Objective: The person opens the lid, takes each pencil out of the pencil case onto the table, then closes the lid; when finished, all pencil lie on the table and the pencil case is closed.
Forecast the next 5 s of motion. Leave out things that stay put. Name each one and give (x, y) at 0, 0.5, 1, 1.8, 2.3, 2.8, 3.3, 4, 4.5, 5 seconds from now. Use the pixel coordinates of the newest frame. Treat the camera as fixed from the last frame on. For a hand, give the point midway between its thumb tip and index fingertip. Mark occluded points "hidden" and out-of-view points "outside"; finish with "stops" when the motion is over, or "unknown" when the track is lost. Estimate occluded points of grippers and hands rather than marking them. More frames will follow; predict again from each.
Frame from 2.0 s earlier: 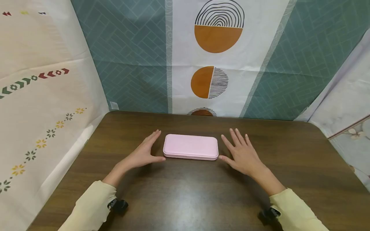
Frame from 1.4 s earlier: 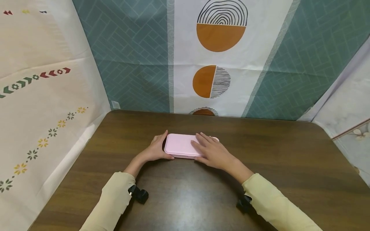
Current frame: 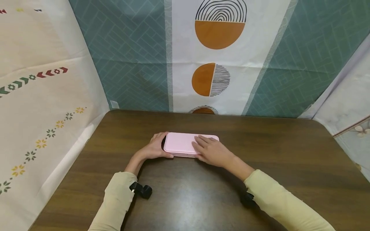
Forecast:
pink pencil case lid: (191, 143) (191, 140) (191, 130) (193, 122) stops
right hand: (193, 150) (208, 147) (211, 131) (216, 114) (213, 116) (214, 115) (204, 127) (192, 139) (192, 139) (193, 133)

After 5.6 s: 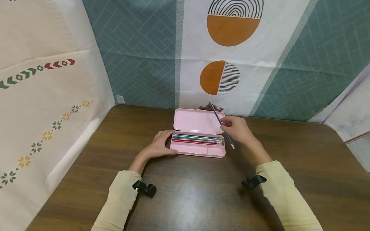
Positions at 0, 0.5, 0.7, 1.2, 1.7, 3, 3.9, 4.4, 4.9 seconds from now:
dark blue pencil: (221, 125) (234, 131) (234, 135) stops
teal pencil: hidden hidden hidden hidden hidden (194, 137) (199, 132) (216, 127) (234, 129)
right hand: (219, 124) (232, 129) (233, 133) (232, 135) (233, 133) (197, 139) (199, 135) (212, 126) (232, 128)

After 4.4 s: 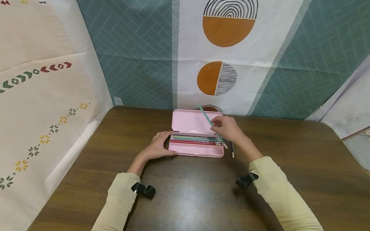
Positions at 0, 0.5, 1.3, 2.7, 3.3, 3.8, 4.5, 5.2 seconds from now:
teal pencil: (213, 127) (231, 129) (236, 138) stops
teal pencil: hidden hidden hidden hidden hidden (193, 138) (200, 129) (222, 127)
right hand: (210, 126) (229, 127) (234, 136) (210, 132) (198, 140) (198, 140) (201, 132) (221, 127)

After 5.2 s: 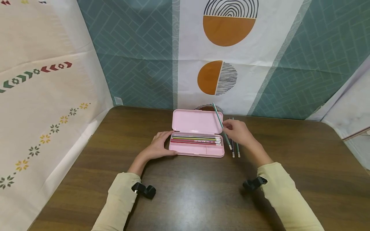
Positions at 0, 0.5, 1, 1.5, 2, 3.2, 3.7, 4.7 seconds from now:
teal pencil: (223, 126) (239, 132) (242, 138) stops
red pencil: hidden hidden hidden hidden hidden hidden (193, 135) (222, 123)
right hand: (222, 126) (239, 132) (240, 137) (241, 136) (238, 132) (198, 142) (199, 140) (223, 126)

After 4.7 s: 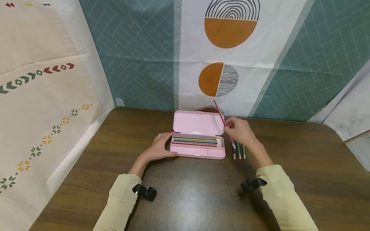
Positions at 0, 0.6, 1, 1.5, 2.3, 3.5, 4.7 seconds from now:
red pencil: (224, 124) (245, 133) (248, 139) stops
right hand: (224, 127) (244, 134) (247, 139) (247, 138) (225, 134) (199, 144) (197, 143)

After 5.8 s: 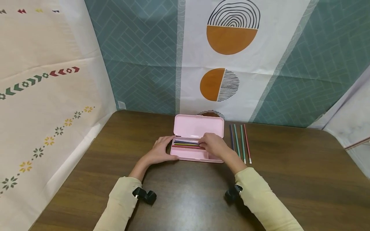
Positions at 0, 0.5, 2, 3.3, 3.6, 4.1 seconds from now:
black and silver striped pencil: (195, 143) (205, 129) (254, 142) (254, 144) (251, 137) (251, 137)
right hand: (197, 146) (204, 131) (251, 139) (250, 137) (230, 135) (204, 144)

